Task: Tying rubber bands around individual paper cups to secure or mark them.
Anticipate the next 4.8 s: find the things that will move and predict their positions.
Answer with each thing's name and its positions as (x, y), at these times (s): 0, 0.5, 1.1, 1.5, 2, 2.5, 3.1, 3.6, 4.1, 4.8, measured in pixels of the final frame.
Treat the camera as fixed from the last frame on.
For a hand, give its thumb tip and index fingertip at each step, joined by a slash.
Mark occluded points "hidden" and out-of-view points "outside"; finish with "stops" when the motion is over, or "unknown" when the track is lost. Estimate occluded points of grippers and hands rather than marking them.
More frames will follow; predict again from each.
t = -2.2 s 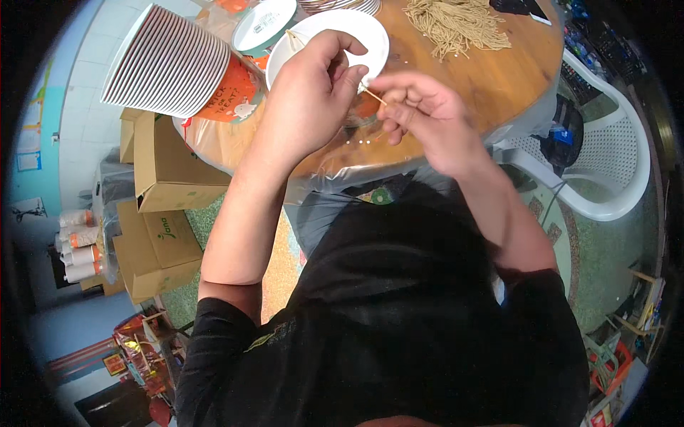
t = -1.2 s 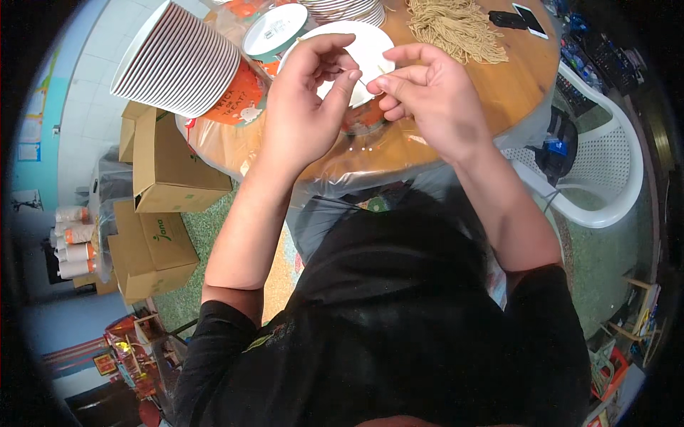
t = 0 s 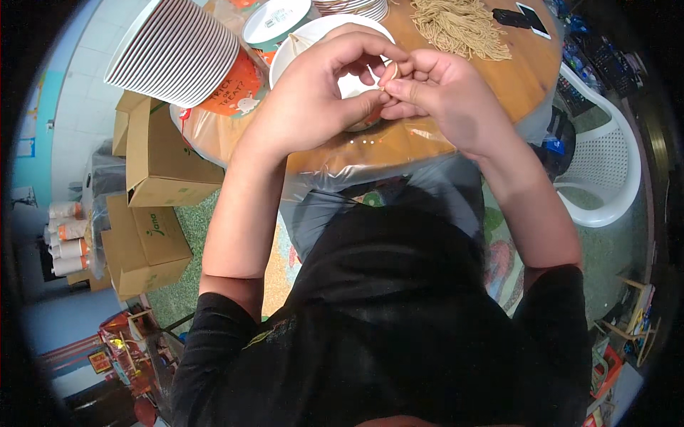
orange paper bucket with white inside: (347, 73) (335, 71) (332, 70) (331, 65) (329, 63) (325, 63) (352, 70) outside hidden hidden
tan twine string: (391, 73) (401, 80) (393, 87) (389, 94) (386, 99) (374, 111) (326, 122) hidden hidden hidden
left hand: (375, 92)/(398, 54) (381, 85)/(392, 60) (383, 86)/(392, 62) (386, 78)/(393, 70) (380, 87)/(384, 90) (357, 87)/(352, 81) (364, 145)/(335, 132) (351, 82)/(276, 35) (365, 131)/(347, 112) (360, 130)/(347, 119)
right hand: (388, 80)/(380, 81) (402, 84)/(392, 84) (400, 99)/(403, 89) (397, 100)/(402, 92) (392, 100)/(396, 96) (382, 131)/(396, 126) (414, 124)/(468, 66) unknown

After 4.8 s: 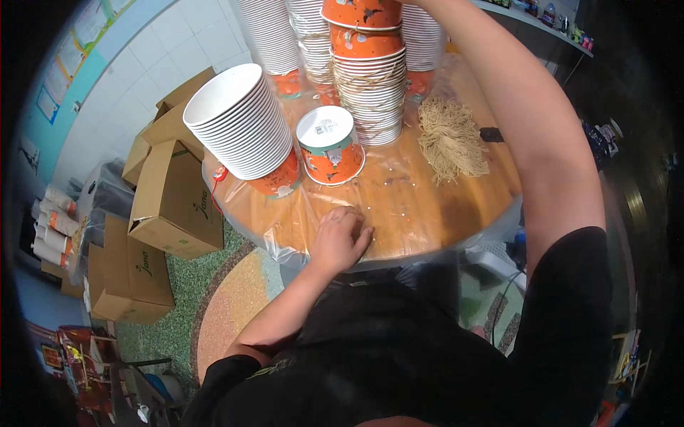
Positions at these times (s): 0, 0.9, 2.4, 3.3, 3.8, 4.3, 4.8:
orange paper bucket with white inside: (222, 94) (222, 94) (210, 102) (335, 114) (360, 191) stops
left hand: (370, 229)/(361, 219) (362, 228)/(353, 212) (363, 222)/(354, 212) (352, 221)/(347, 215) (369, 239)/(369, 223) (359, 232)/(363, 221) (361, 237)/(362, 223)
right hand: outside (318, 140)/(317, 100) (235, 104)/(246, 98) (407, 107)/(409, 96) (397, 219)/(395, 210) (445, 170)/(441, 166) (438, 181)/(441, 179)

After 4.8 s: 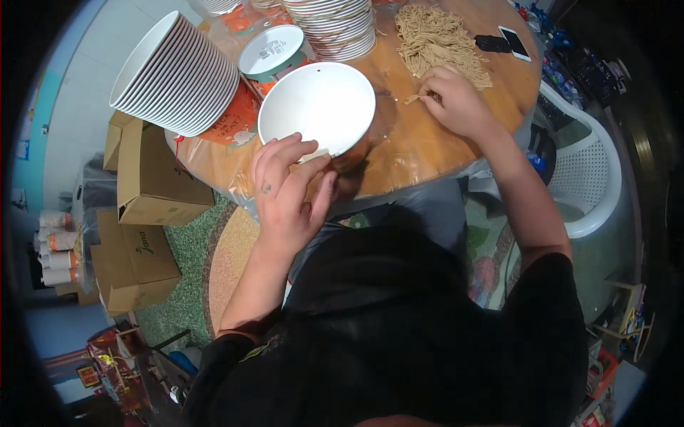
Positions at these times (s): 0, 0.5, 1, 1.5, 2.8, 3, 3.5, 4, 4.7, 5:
orange paper bucket with white inside: (317, 111) (316, 116) (316, 116) (316, 116) (315, 113) (319, 111) (318, 112) (312, 113) (302, 111) (308, 112)
tan twine string: (417, 98) (363, 165) (352, 207) (326, 199) (366, 166) (367, 166) (350, 156) (354, 154) (349, 153) (367, 120)
left hand: (330, 174)/(326, 157) (343, 188)/(330, 163) (335, 208)/(336, 203) (314, 197)/(306, 189) (324, 150)/(331, 142) (335, 146)/(338, 140) (330, 140)/(328, 132) (342, 156)/(333, 157) (322, 136)/(320, 132) (330, 136)/(332, 127)
right hand: (429, 95)/(432, 93) (379, 165)/(382, 158) (351, 210)/(354, 205) (342, 203)/(344, 199) (356, 159)/(362, 158) (353, 158)/(362, 155) (343, 162)/(353, 162) (349, 162)/(354, 161) (367, 159)/(366, 154) (361, 127)/(366, 119)

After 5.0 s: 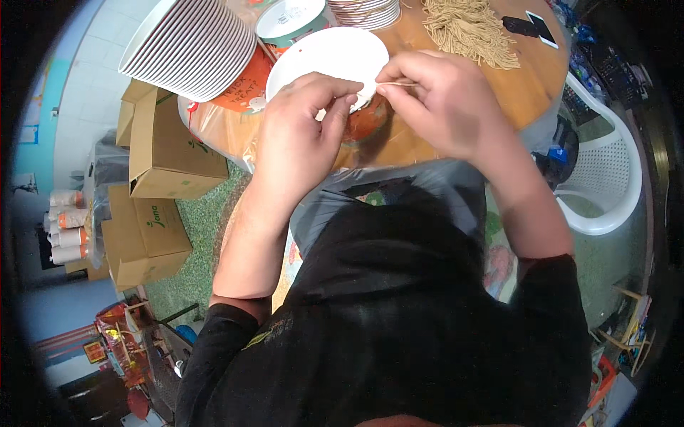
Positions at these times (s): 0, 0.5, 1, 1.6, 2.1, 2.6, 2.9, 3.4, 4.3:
tan twine string: (393, 83) (375, 100) (355, 95) (366, 90) (372, 94) (372, 95) (373, 95) (378, 85) (377, 86)
left hand: (352, 98)/(355, 90) (361, 105)/(353, 79) (360, 101)/(357, 97) (359, 96)/(357, 94) (364, 97)/(361, 91) (364, 111)/(359, 103) (365, 109)/(358, 104) (356, 131)/(357, 122) (365, 75)/(365, 70)
right hand: (387, 90)/(393, 82) (375, 84)/(379, 75) (379, 74)/(379, 58) (368, 110)/(373, 96) (377, 104)/(380, 106) (376, 98)/(373, 101) (380, 93)/(378, 90) (394, 64)/(390, 59) (376, 117)/(374, 112)

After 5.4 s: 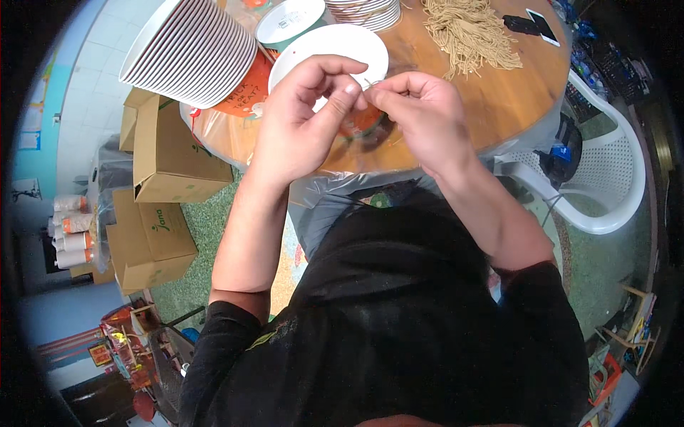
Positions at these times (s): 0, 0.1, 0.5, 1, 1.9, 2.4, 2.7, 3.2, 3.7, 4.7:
orange paper bucket with white inside: (331, 70) (327, 71) (326, 70) (325, 70) (327, 71) (326, 71) (323, 70) (329, 69) (336, 66) (320, 83)
tan twine string: (370, 86) (368, 85) (371, 84) (365, 88) (364, 91) (364, 91) (371, 96) (380, 116) (391, 112) (368, 88)
left hand: (355, 85)/(362, 68) (360, 87)/(367, 70) (360, 84)/(363, 84) (359, 87)/(361, 79) (352, 86)/(353, 72) (359, 83)/(359, 72) (354, 83)/(355, 70) (359, 86)/(358, 79) (369, 112)/(366, 98) (280, 131)/(271, 119)
right hand: (371, 88)/(366, 95) (372, 88)/(367, 94) (372, 88)/(367, 88) (376, 82)/(367, 88) (372, 97)/(379, 92) (372, 97)/(377, 94) (384, 101)/(391, 102) (401, 134)/(410, 132) (417, 113)/(419, 121) (451, 72)/(450, 69)

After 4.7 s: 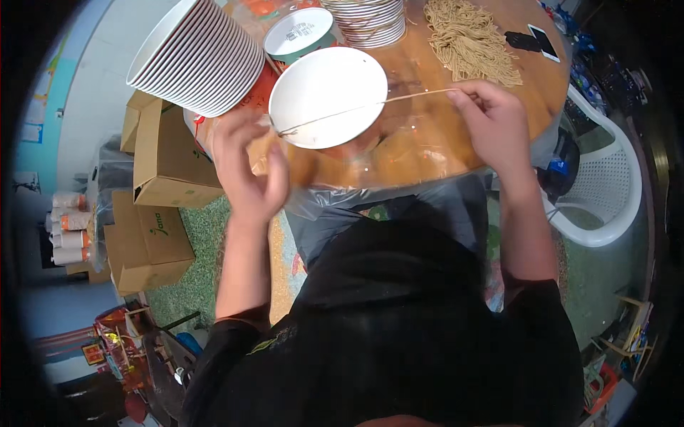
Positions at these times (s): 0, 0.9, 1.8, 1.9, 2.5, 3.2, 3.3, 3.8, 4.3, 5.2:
orange paper bucket with white inside: (328, 98) (336, 107) (337, 109) (337, 109) (338, 103) (339, 96) (339, 96) (337, 97) (340, 95) (342, 99)
tan twine string: (374, 104) (402, 97) (395, 111) (399, 113) (393, 105) (395, 104) (395, 104) (396, 105) (407, 99) (382, 115)
left hand: (287, 145)/(279, 132) (351, 167)/(341, 139) (384, 186)/(381, 176) (378, 188)/(378, 176) (364, 142)/(362, 128) (371, 123)/(376, 116) (372, 123)/(376, 117) (373, 125)/(376, 121) (377, 121)/(375, 123) (373, 119)/(368, 119)
right hand: (455, 91)/(454, 88) (457, 97)/(435, 107) (439, 134)/(452, 97) (401, 180)/(392, 152) (404, 149)/(401, 144) (395, 138)/(394, 138) (394, 138)/(393, 138) (391, 133)/(390, 133) (400, 126)/(403, 119) (395, 113)/(393, 102)

